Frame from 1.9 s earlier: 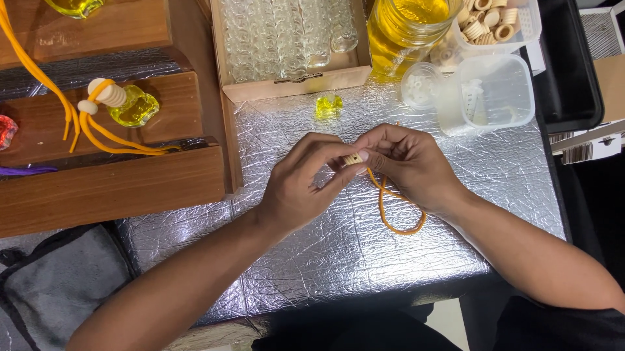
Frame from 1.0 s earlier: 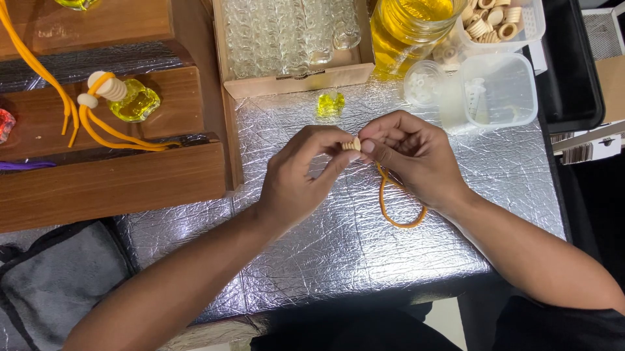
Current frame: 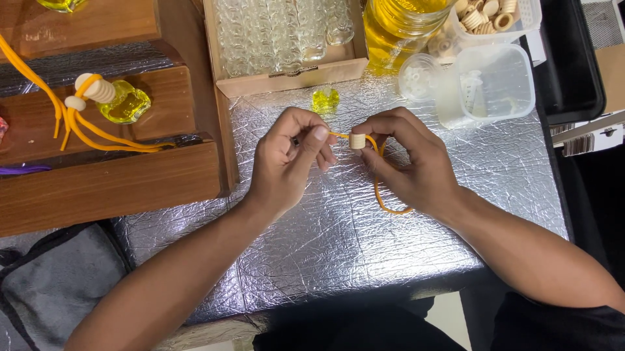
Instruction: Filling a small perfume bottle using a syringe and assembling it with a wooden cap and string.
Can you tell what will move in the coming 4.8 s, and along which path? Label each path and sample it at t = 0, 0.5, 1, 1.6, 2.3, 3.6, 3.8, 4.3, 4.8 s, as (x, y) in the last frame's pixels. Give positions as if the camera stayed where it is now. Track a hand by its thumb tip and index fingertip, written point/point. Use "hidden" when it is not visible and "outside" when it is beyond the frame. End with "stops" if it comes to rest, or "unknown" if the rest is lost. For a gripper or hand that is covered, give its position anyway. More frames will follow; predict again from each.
ribbed wooden cap: (357, 141) (356, 146) (371, 130) (381, 122) (368, 133) (381, 121) (353, 147) (352, 143) (366, 127)
orange cord: (381, 203) (384, 196) (377, 177) (388, 174) (405, 148) (399, 130) (383, 151) (377, 145) (381, 130)
left hand: (321, 131)/(327, 134) (340, 145)/(343, 135) (330, 140)/(357, 122) (354, 178)/(362, 115) (342, 155)/(354, 130) (338, 166)/(342, 190) (339, 150)/(335, 134) (340, 148)/(341, 136) (332, 144)/(348, 117)
right hand: (360, 147)/(357, 128) (359, 152)/(353, 133) (370, 136)/(373, 116) (377, 130)/(382, 111) (368, 142)/(370, 123) (379, 136)/(385, 112) (354, 162)/(355, 137) (355, 158)/(351, 136) (363, 138)/(366, 121)

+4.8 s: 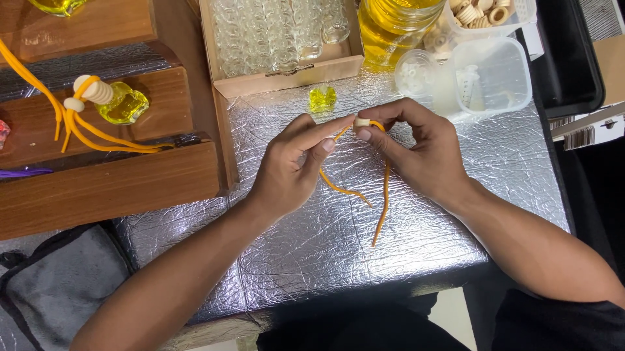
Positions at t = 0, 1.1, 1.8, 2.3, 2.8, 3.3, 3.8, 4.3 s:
ribbed wooden cap: (362, 123) (350, 162) (365, 133) (369, 129) (365, 131) (356, 133) (359, 130) (363, 126)
orange cord: (378, 126) (363, 160) (355, 147) (360, 156) (354, 154) (345, 164) (341, 165) (347, 138)
left hand: (328, 141)/(344, 114) (345, 165)/(351, 128) (361, 186)/(365, 188) (365, 238)/(356, 235) (370, 240)/(366, 233) (345, 151)/(346, 131) (343, 146)/(350, 126) (342, 148)/(350, 122)
right hand: (360, 135)/(363, 117) (351, 176)/(346, 155) (365, 146)/(361, 128) (371, 139)/(368, 122) (368, 144)/(361, 122) (349, 146)/(347, 127) (351, 138)/(352, 124) (358, 134)/(357, 119)

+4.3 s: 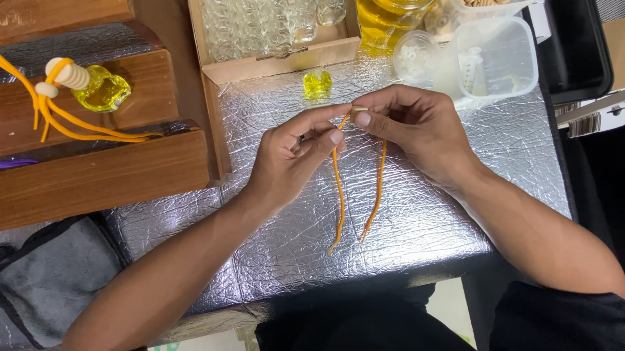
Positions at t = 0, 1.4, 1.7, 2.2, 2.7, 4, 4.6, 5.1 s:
ribbed wooden cap: (358, 112) (369, 108) (383, 95) (381, 93) (384, 90) (352, 121) (356, 118) (356, 117)
orange cord: (342, 125) (358, 132) (369, 122) (369, 120) (372, 116) (341, 125) stops
left hand: (337, 136)/(346, 108) (363, 195)/(367, 194) (362, 227)/(370, 220) (362, 243)/(370, 235) (360, 246)/(369, 236) (339, 139)/(343, 117) stops
right hand: (354, 121)/(353, 105) (374, 117)/(370, 99) (388, 101)/(383, 84) (385, 100)/(382, 83) (391, 93)/(384, 81) (356, 129)/(348, 113) (359, 126)/(351, 109) (360, 126)/(352, 110)

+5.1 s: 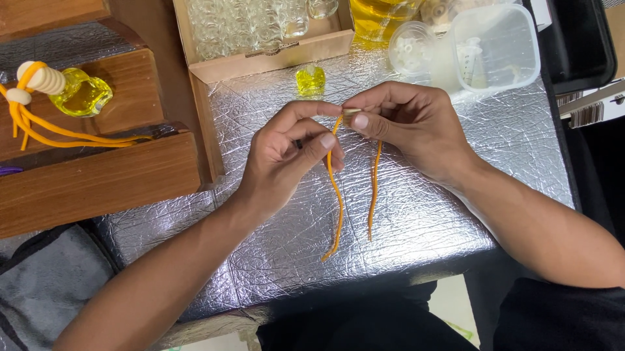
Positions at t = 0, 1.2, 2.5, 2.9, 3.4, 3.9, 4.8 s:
ribbed wooden cap: (351, 115) (369, 99) (386, 77) (369, 99) (351, 115) (356, 105) (353, 112)
orange cord: (337, 125) (358, 120) (363, 102) (349, 111) (335, 123) (334, 107) (337, 116)
small yellow perfume bottle: (311, 79) (311, 79) (311, 79) (311, 79) (303, 78) (362, 163) (342, 135)
left hand: (334, 142)/(339, 116) (359, 225)/(366, 219) (361, 248)/(360, 237) (292, 112)/(310, 100) (314, 113)/(313, 86) (364, 189)/(361, 182) (346, 152)/(331, 123)
right hand: (355, 124)/(346, 108) (375, 107)/(369, 88) (393, 85)/(385, 67) (373, 107)/(367, 86) (352, 122)/(346, 107) (355, 111)/(353, 99) (354, 128)/(350, 100)

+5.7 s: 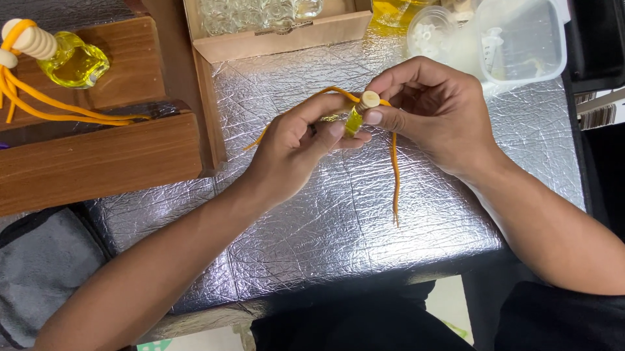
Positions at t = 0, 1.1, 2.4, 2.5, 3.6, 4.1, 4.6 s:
orange cord: (352, 97) (351, 95) (346, 97) (347, 96) (347, 95) (345, 102) (343, 107)
left hand: (344, 126)/(361, 102) (351, 133)/(358, 104) (353, 133)/(353, 110) (334, 115)/(351, 113) (343, 122)/(350, 109) (351, 138)/(359, 114) (353, 142)/(347, 122)
right hand: (366, 119)/(371, 89) (365, 117)/(369, 89) (362, 118)/(365, 93) (362, 116)/(365, 91) (363, 114)/(367, 89) (364, 115)/(358, 80) (359, 122)/(355, 96)

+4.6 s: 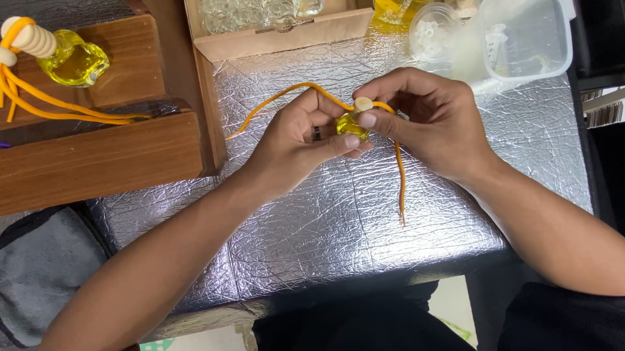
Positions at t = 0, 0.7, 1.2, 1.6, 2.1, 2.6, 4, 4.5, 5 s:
ribbed wooden cap: (363, 104) (369, 108) (365, 113) (363, 117) (360, 121) (357, 122) (359, 119) (345, 112) (341, 106)
orange cord: (346, 105) (350, 111) (347, 114) (345, 120) (342, 122) (340, 123) (355, 97) (337, 134) (334, 135)
small yellow perfume bottle: (352, 125) (348, 129) (355, 135) (350, 136) (346, 136) (342, 135) (347, 132) (341, 114) (338, 114)
left hand: (356, 141)/(350, 121) (351, 138)/(363, 112) (358, 150)/(352, 120) (365, 157)/(356, 121) (365, 158)/(355, 128) (368, 157)/(352, 127) (367, 149)/(346, 115) (319, 125)/(347, 103) (302, 123)/(346, 104)
right hand: (362, 121)/(358, 95) (369, 122)/(360, 98) (364, 128)/(360, 102) (364, 131)/(355, 104) (358, 133)/(356, 108) (357, 131)/(353, 111) (355, 135)/(369, 114) (371, 116)/(376, 112) (393, 113)/(409, 111)

